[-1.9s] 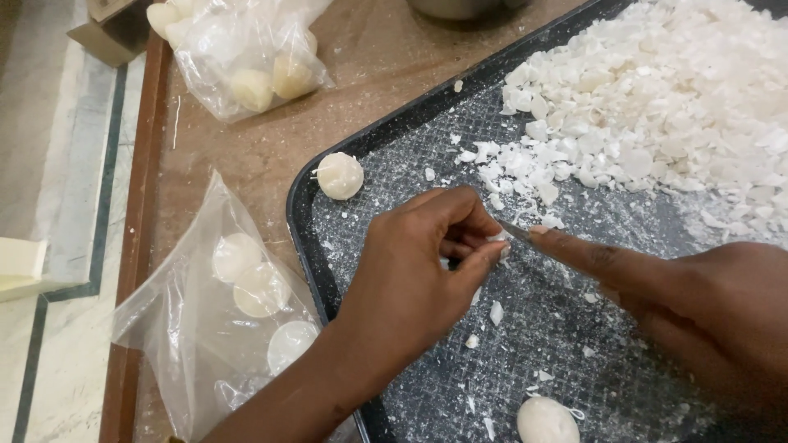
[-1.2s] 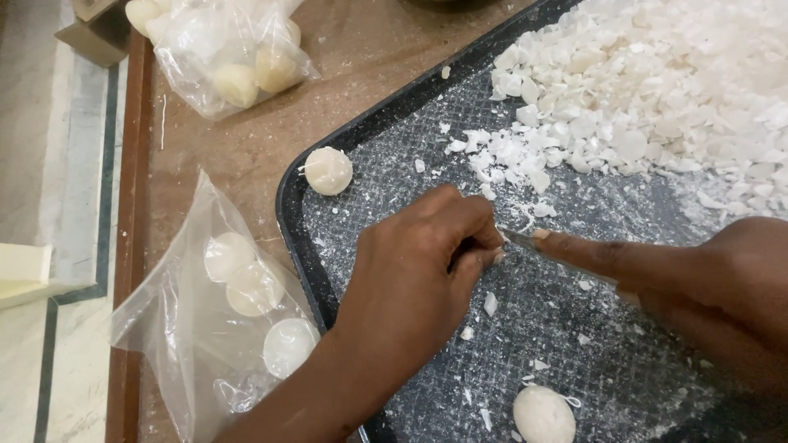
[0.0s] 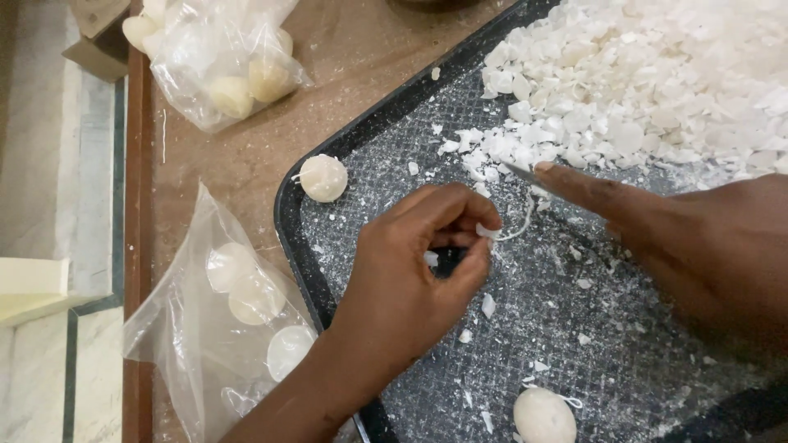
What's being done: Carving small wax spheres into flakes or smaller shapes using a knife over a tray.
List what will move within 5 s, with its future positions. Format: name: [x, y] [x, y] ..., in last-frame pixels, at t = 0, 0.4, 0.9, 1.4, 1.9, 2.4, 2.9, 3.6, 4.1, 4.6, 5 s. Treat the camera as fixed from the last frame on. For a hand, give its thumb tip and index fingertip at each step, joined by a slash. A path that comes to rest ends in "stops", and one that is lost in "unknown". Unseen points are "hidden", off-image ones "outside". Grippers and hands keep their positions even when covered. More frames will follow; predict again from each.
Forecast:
small knife: [524, 175] [522, 210] [519, 218] [517, 225] [515, 222] [502, 208] [519, 212] [516, 227] [508, 223] [497, 208] [518, 176]
small white wax piece: [488, 230] [488, 221] [483, 220] [487, 225] [489, 225] [488, 228] [489, 226] [490, 225] [486, 226] [489, 221] [488, 213]
left hand: [487, 248]/[491, 230] [495, 246]/[492, 222] [487, 235]/[481, 208] [494, 234]/[479, 212] [489, 232]/[474, 216] [490, 238]/[483, 214] [491, 243]/[484, 212] [491, 237]/[479, 222] [490, 235]/[476, 226] [484, 236]/[479, 222] [471, 220]/[477, 201]
right hand: [611, 253]/[557, 197] [604, 271]/[545, 207] unknown

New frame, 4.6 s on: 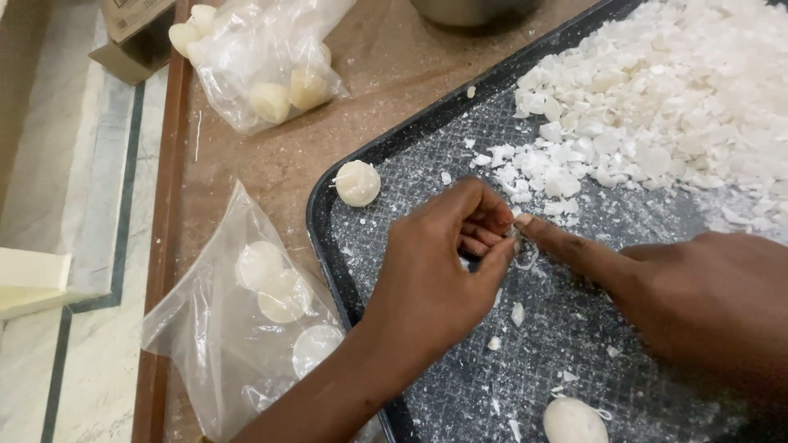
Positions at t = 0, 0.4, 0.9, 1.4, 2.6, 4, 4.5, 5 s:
small knife: [517, 225] [537, 197] [531, 232] [526, 234] [528, 232] hidden hidden [529, 227]
left hand: [509, 248]/[506, 234] [498, 233]/[504, 215] [505, 239]/[504, 223] [501, 239]/[498, 225] [497, 239]/[497, 218] [495, 238]/[491, 223] [495, 239]/[498, 227] [498, 243]/[495, 238]
right hand: [614, 282]/[545, 229] [640, 267]/[567, 211] [626, 302]/[576, 241] [626, 302]/[561, 242] [619, 299]/[559, 245] unknown

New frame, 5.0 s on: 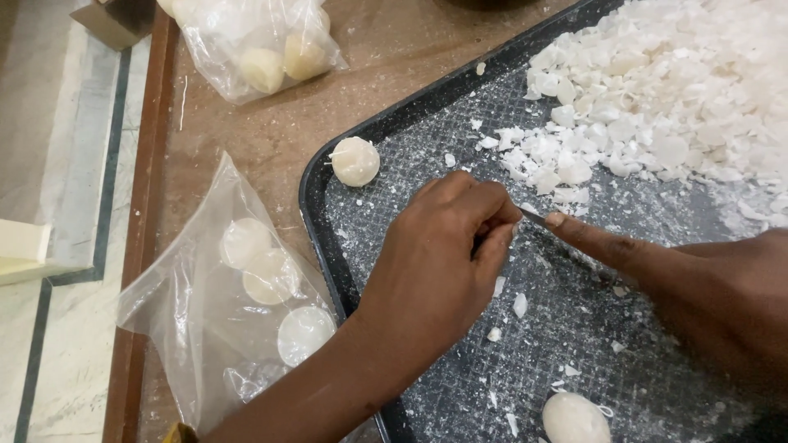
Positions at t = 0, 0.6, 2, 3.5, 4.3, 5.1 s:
small knife: [536, 218] [546, 199] [544, 190] [545, 171] [527, 184] [512, 192]
left hand: [509, 234]/[506, 228] [504, 239]/[500, 234] [467, 236]/[487, 220] [477, 230]/[488, 223] [479, 232]/[489, 224] [497, 225]/[493, 225]
right hand: [654, 286]/[569, 230] [655, 271]/[584, 213] [641, 248]/[567, 189] [636, 260]/[570, 190] [662, 257]/[565, 191] [653, 236]/[560, 204]

